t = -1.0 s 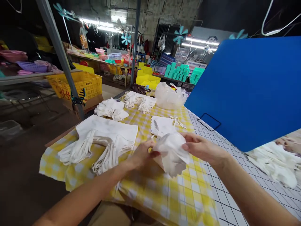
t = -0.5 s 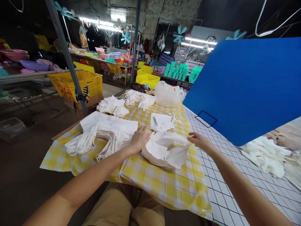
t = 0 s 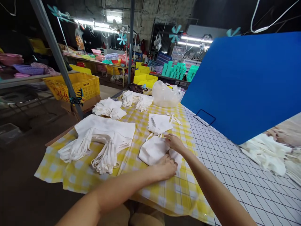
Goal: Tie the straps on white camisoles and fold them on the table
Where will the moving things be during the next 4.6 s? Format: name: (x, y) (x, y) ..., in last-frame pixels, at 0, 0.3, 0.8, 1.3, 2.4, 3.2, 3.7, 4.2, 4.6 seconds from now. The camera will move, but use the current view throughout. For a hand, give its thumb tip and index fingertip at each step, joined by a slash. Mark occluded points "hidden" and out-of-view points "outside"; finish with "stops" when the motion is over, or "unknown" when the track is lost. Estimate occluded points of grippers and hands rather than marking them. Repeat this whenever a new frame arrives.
white camisole with scalloped hem: (157, 151) (157, 153) (158, 149) (168, 142) (156, 159) hidden (163, 168) (161, 161) (161, 159)
left hand: (175, 172)/(174, 167) (166, 181)/(164, 180) (134, 149)/(131, 151) (132, 127)/(134, 130) (141, 134)/(139, 135) unknown
right hand: (167, 140)/(163, 138) (168, 147)/(166, 146) (189, 145)/(189, 142) (210, 140)/(218, 144) (180, 151)/(181, 154) unknown

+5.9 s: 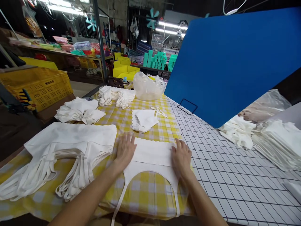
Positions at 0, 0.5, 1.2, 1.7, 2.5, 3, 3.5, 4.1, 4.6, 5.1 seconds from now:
white camisole with scalloped hem: (152, 156) (150, 156) (151, 156) (149, 156) (149, 158) (150, 162) (150, 158) (148, 154) stops
left hand: (135, 144)/(135, 136) (136, 162)/(135, 148) (140, 177)/(142, 168) (177, 186)/(178, 173) (175, 182)/(178, 173) (201, 196)/(203, 192) (190, 184)/(193, 196) (163, 163)/(162, 165) (164, 161)/(165, 161) (165, 160)/(164, 161)
right hand: (173, 146)/(174, 139) (178, 160)/(178, 151) outside outside outside (207, 186)/(204, 186) (185, 180)/(179, 179) (179, 172)/(176, 166) (172, 162)/(168, 161) (170, 161)/(166, 159)

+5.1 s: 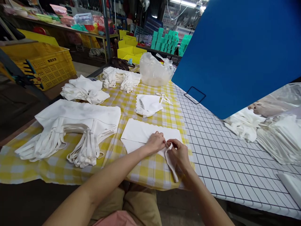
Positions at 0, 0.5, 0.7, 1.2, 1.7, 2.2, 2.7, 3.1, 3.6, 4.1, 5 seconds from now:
white camisole with scalloped hem: (150, 136) (150, 136) (150, 136) (151, 136) (153, 139) (151, 142) (149, 142) (146, 143) (145, 138) (145, 140) (145, 141)
left hand: (166, 144)/(165, 145) (167, 144)/(164, 145) (166, 144)/(165, 146) (163, 146)/(165, 146) (153, 149)/(160, 143) (129, 162)/(135, 156) (130, 166)/(136, 157) (130, 162)/(136, 153) (142, 153)/(149, 148) (146, 152)/(145, 160) (135, 169)/(142, 156)
right hand: (171, 145)/(167, 143) (170, 146)/(165, 143) (172, 147)/(166, 145) (172, 151)/(168, 145) (181, 202)/(183, 188) (111, 186)/(112, 182) (140, 220)/outside (160, 168)/(160, 169) (155, 150)/(153, 154) (146, 153)/(142, 152) (159, 136)/(168, 146)

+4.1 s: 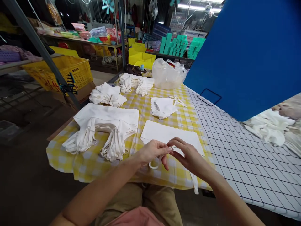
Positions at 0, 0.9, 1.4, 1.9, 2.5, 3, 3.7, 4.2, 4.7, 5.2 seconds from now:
left hand: (175, 148)/(171, 155) (160, 164)/(165, 154) (174, 150)/(175, 158) (168, 148)/(169, 158) (158, 140)/(158, 141) (159, 138)/(159, 139) (158, 138)/(157, 140) (153, 140)/(159, 142) (152, 141)/(159, 144) (148, 124)/(146, 120)
right hand: (171, 149)/(167, 149) (186, 133)/(193, 144) (176, 145)/(171, 139) (172, 151)/(168, 151) (167, 144)/(164, 141) (167, 139)/(161, 140) (162, 137)/(158, 139) (163, 150)/(160, 143) (158, 188)/(156, 171) (197, 136)/(199, 137)

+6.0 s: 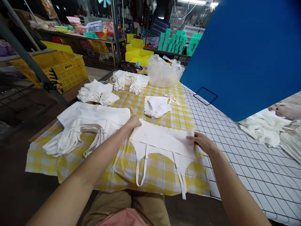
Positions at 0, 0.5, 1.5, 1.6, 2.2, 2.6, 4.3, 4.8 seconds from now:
white camisole with scalloped hem: (163, 141) (169, 125) (163, 160) (163, 159) (163, 159) (179, 128) (67, 112) (100, 118)
left hand: (140, 125)/(139, 124) (141, 107)/(142, 111) (124, 163)/(133, 162) (123, 163)/(132, 163) (122, 158)/(135, 157) (123, 97)/(125, 103) unknown
right hand: (185, 138)/(191, 138) (194, 128)/(197, 126) (204, 186)/(195, 180) (204, 185)/(196, 180) (207, 180)/(199, 176) (249, 121)/(245, 123) (111, 80)/(120, 93) (125, 109)/(128, 114)

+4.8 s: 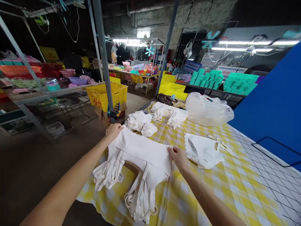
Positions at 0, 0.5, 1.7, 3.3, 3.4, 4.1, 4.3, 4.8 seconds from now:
white camisole with scalloped hem: (141, 151) (142, 153) (143, 151) (154, 159) stops
left hand: (123, 129)/(121, 132) (124, 135)/(119, 135) (126, 139)/(119, 138) (136, 134)/(129, 141) (137, 139)/(129, 142) (134, 140)/(132, 139) (134, 141)/(132, 141) (134, 143)/(130, 142)
right hand: (168, 149)/(172, 156) (169, 153)/(173, 158) (161, 153)/(160, 155) (172, 163)/(172, 162) (172, 163)/(172, 162) (173, 164)/(172, 163) (173, 164)/(172, 163) (173, 161)/(171, 163)

